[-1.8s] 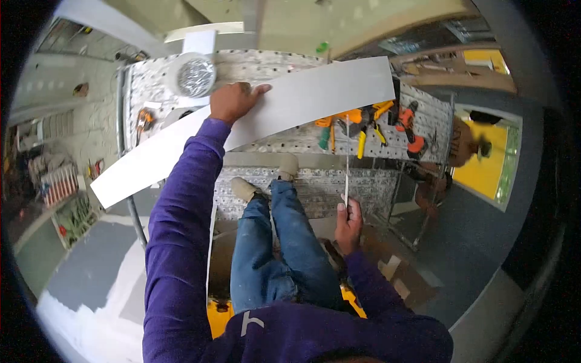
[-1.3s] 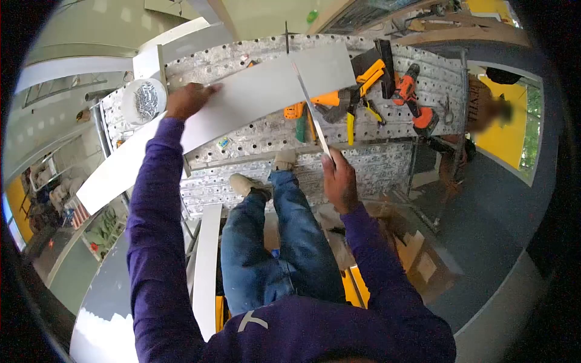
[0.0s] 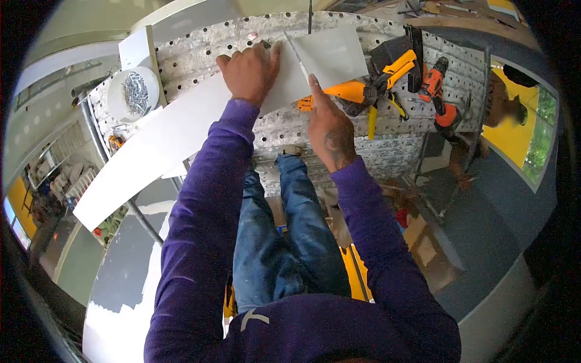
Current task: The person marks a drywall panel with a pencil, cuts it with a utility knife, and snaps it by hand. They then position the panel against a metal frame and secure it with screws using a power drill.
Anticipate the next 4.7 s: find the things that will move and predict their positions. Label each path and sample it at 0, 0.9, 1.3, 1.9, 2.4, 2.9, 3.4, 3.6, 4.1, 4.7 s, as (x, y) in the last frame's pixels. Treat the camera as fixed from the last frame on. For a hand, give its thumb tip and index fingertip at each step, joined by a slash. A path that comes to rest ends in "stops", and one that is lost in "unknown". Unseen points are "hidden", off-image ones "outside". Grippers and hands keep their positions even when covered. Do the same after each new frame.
long white drywall panel: (209, 111) (215, 110) (213, 113) (216, 117) (208, 111) (189, 105) (228, 96) (234, 89) stops
white-handled hand saw: (304, 71) (293, 40) (293, 45) (302, 62) (351, 71) (358, 89) (355, 94) (352, 91) (362, 97) (366, 78)
left hand: (278, 46)/(261, 54) (284, 42)/(265, 52) (285, 45)/(264, 54) (288, 55)/(268, 61) (292, 54)/(270, 58) (302, 61)/(278, 62) (331, 70)/(309, 63) (334, 64)/(312, 56) (335, 50)/(313, 53) (338, 42)/(322, 43)
right hand: (317, 110)/(317, 79) (320, 80)/(311, 54) (320, 83)/(307, 55) (323, 94)/(314, 72) (365, 103)/(366, 82) (361, 117)/(363, 97) (355, 120)/(363, 97) (351, 119)/(362, 90) (361, 146)/(372, 104) (369, 123)/(376, 87)

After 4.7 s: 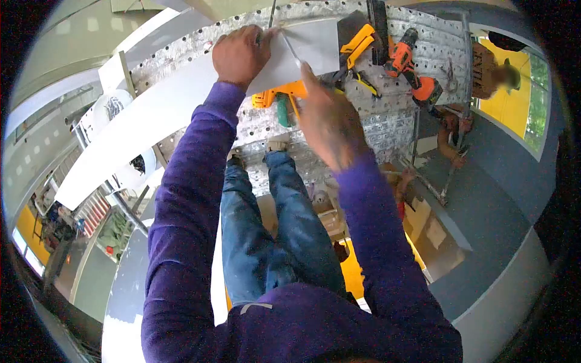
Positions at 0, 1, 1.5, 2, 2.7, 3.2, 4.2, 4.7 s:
long white drywall panel: (186, 95) (186, 100) (191, 101) (169, 118) (147, 131) (158, 122) (119, 151) (145, 134)
white-handled hand saw: (296, 60) (318, 103) (412, 143) (207, 132) (206, 97) (159, 136) (155, 125) (145, 139)
left hand: (272, 33)/(258, 38) (273, 40)/(259, 42) (315, 34)/(312, 29) (145, 124)/(137, 108) (70, 141)/(73, 130) (147, 127)/(134, 106) (113, 161)/(106, 158) (150, 138)/(135, 105)
right hand: (307, 104)/(310, 67) (346, 157)/(341, 121) (404, 179)/(418, 156) (231, 169)/(224, 137) (211, 137)/(221, 105) (172, 170)/(171, 141) (169, 159)/(163, 128) (162, 178)/(157, 146)

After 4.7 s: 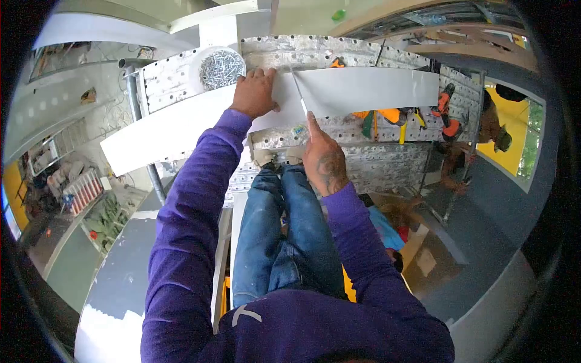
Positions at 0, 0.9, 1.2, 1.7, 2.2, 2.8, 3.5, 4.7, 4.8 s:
long white drywall panel: (272, 102) (280, 98) (283, 98) (271, 104) (233, 104) (190, 119) (189, 123) (201, 114) (204, 113)
white-handled hand saw: (303, 103) (319, 106) (323, 105) (369, 136) (188, 152) (129, 148) (121, 158) (146, 143) (148, 143)
left hand: (276, 108)/(271, 71) (279, 103)/(276, 70) (277, 92)/(276, 70) (280, 101)/(273, 68) (138, 127)/(135, 114) (137, 138)/(135, 117) (136, 139)/(133, 124) (140, 133)/(142, 114) (146, 125)/(148, 108)
right hand: (311, 145)/(316, 114) (330, 140)/(330, 127) (335, 133)/(336, 129) (385, 181)/(382, 145) (207, 180)/(196, 151) (138, 180)/(138, 153) (126, 189)/(133, 163) (155, 181)/(157, 153) (156, 181)/(158, 153)

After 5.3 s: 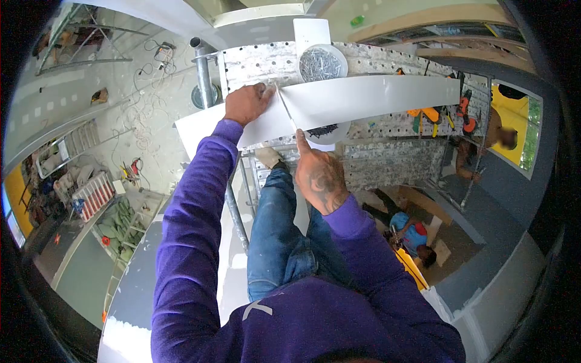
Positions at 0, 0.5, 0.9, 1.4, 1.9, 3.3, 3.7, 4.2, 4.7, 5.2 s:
long white drywall panel: (332, 100) (329, 102) (330, 102) (332, 102) (349, 99) (413, 63) (383, 131) (389, 165) (391, 196) (394, 183)
white-handled hand saw: (292, 121) (288, 109) (291, 108) (296, 112) (399, 162) (459, 119) stops
left hand: (273, 91)/(262, 94) (269, 107)/(257, 97) (274, 107)/(263, 95) (276, 105)/(263, 96) (266, 101)/(259, 89) (368, 99)/(365, 94) (329, 137)/(324, 130) (313, 167)/(314, 160) (427, 215)/(422, 207) (426, 196)/(418, 191)
right hand: (304, 162)/(307, 131) (297, 144)/(299, 118) (300, 138)/(302, 121) (303, 135)/(310, 132) (404, 191)/(409, 173) (463, 126)/(465, 120) (476, 131)/(467, 126) (469, 169)/(459, 165) (461, 213)/(451, 210) (414, 122)/(422, 115)

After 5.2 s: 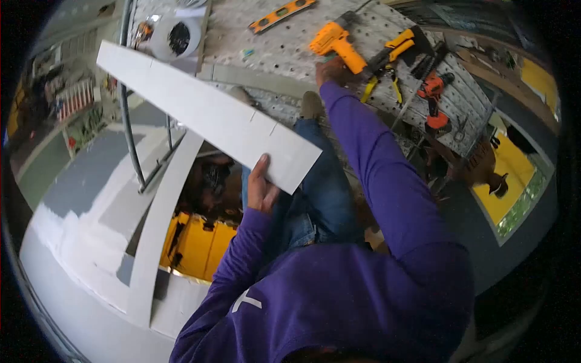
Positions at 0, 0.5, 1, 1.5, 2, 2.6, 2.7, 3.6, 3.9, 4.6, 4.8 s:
long white drywall panel: (209, 113) (202, 103) (200, 106) (203, 108) (204, 111) (203, 111) (208, 109) (154, 100) (169, 85) (151, 102) (152, 100)
green utility knife: (329, 62) (297, 119) (274, 119) (277, 121) (279, 125) (306, 141) (310, 146) (264, 112) (280, 105) (127, 62) (131, 59)
left hand: (265, 156)/(269, 148) (269, 144)/(275, 135) (267, 145)/(272, 137) (262, 148)/(268, 139) (260, 149)/(266, 143) (265, 157)/(272, 151) (269, 156)/(275, 151) (132, 96)/(140, 87) (115, 77)/(123, 68) (134, 99)/(141, 94) (137, 98)/(143, 93)
right hand: (317, 62)/(340, 60) (294, 128)/(299, 111) (274, 133)/(270, 114) (275, 136)/(267, 117) (273, 142)/(273, 129) (294, 160)/(295, 145) (295, 165)/(299, 152) (221, 139)/(228, 126) (212, 130)/(223, 111) (114, 76)/(113, 66) (119, 72)/(120, 63)

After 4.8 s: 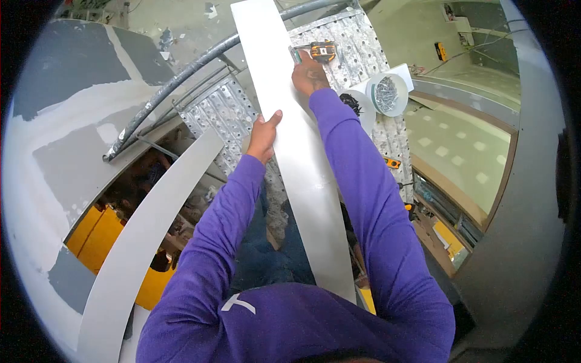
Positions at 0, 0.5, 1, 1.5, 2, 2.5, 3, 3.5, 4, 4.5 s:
long white drywall panel: (296, 141) (293, 134) (290, 134) (291, 143) (301, 180) (420, 271) (418, 302) (327, 297) (357, 308) (347, 298)
green utility knife: (296, 55) (288, 50) (285, 49) (329, 65) (396, 163) (405, 178) (414, 192) stops
left hand: (280, 113)/(281, 111) (279, 110)/(280, 109) (277, 107)/(277, 106) (268, 104)/(269, 106) (281, 167)/(281, 158) (391, 278)/(392, 258) (398, 313)/(403, 291) (314, 340)/(315, 311) (267, 331)/(296, 297) (226, 332)/(229, 287)
right hand: (298, 64)/(300, 53) (294, 62)/(297, 51) (294, 62)/(295, 55) (325, 79)/(335, 65) (403, 146)/(404, 144) (488, 248)/(471, 233) (513, 292)/(510, 267) (452, 263)/(449, 243) (390, 297)/(389, 288) (380, 290)/(376, 284)

